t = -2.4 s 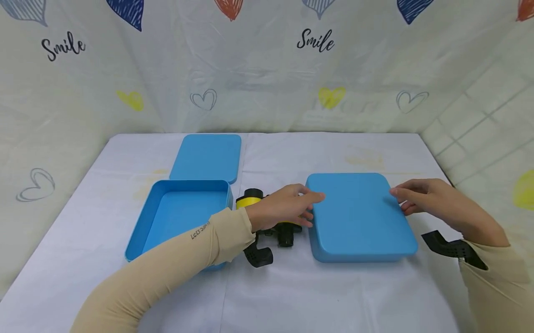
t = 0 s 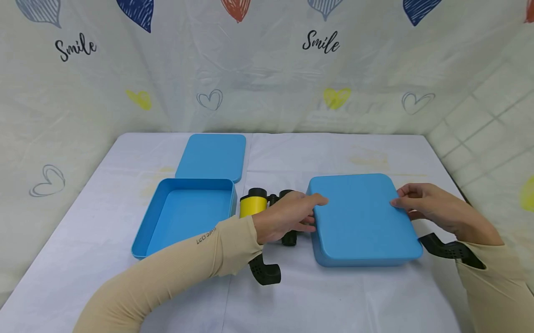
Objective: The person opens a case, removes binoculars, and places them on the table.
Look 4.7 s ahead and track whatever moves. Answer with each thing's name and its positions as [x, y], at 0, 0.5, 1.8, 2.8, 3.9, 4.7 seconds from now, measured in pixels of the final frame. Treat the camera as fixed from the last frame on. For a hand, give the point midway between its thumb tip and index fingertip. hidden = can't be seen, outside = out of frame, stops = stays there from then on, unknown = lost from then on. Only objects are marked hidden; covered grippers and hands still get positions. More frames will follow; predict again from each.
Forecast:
blue square case lid: [364, 216] [365, 215] [361, 216] [359, 208] [353, 185] [349, 164]
left hand: [329, 203] [329, 202] [326, 202] [318, 196] [312, 172] [309, 153]
right hand: [401, 202] [405, 201] [403, 203] [403, 196] [398, 173] [393, 152]

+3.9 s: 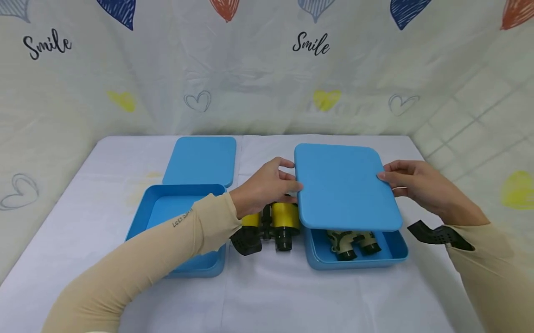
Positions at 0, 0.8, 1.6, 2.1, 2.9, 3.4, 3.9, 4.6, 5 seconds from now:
blue square case lid: [345, 187] [341, 166] [336, 150] [332, 145] [327, 145] [325, 149] [323, 156] [321, 160] [321, 161]
left hand: [305, 175] [303, 156] [301, 142] [299, 138] [297, 139] [297, 141] [298, 145] [298, 154] [294, 158]
right hand: [388, 174] [383, 153] [376, 135] [370, 133] [364, 134] [361, 139] [357, 145] [354, 156] [352, 159]

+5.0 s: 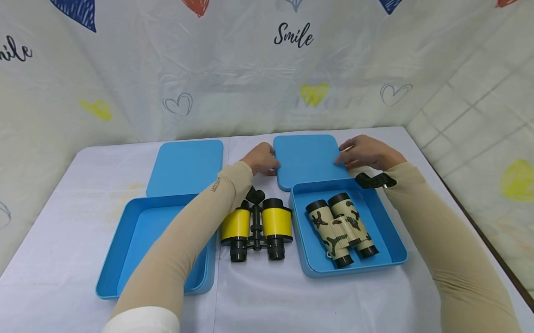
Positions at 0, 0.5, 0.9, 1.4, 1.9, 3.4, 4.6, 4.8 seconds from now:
left hand: [284, 158] [284, 159] [282, 153] [279, 154] [285, 166] [305, 208] [305, 213] [304, 214]
right hand: [344, 156] [345, 157] [348, 150] [359, 152] [361, 165] [356, 229] [348, 239] [349, 239]

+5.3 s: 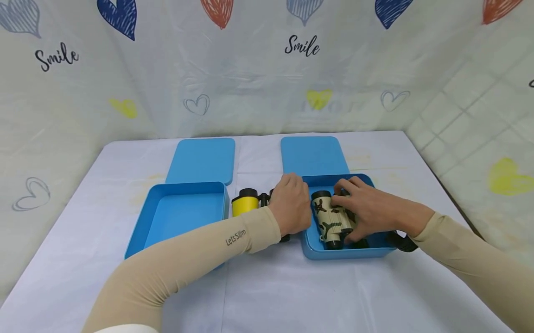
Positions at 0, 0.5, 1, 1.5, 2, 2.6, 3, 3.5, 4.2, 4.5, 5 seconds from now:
camouflage binoculars: [339, 218] [338, 218] [338, 219] [340, 219] [340, 218] [342, 216] [343, 215] [345, 212] [347, 211] [349, 207] [359, 196]
right hand: [345, 227] [343, 227] [342, 226] [343, 225] [346, 225] [347, 223] [347, 222] [348, 219] [350, 217] [354, 214] [364, 205]

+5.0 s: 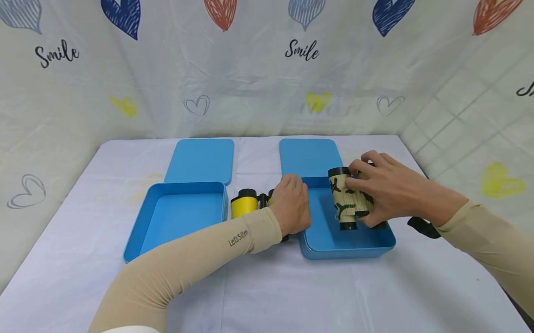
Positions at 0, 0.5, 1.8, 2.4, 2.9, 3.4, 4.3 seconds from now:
camouflage binoculars: [356, 197] [370, 190] [401, 181] [409, 184] [405, 193] [400, 198] [395, 205]
right hand: [362, 205] [375, 199] [410, 188] [416, 189] [411, 198] [407, 202] [399, 207]

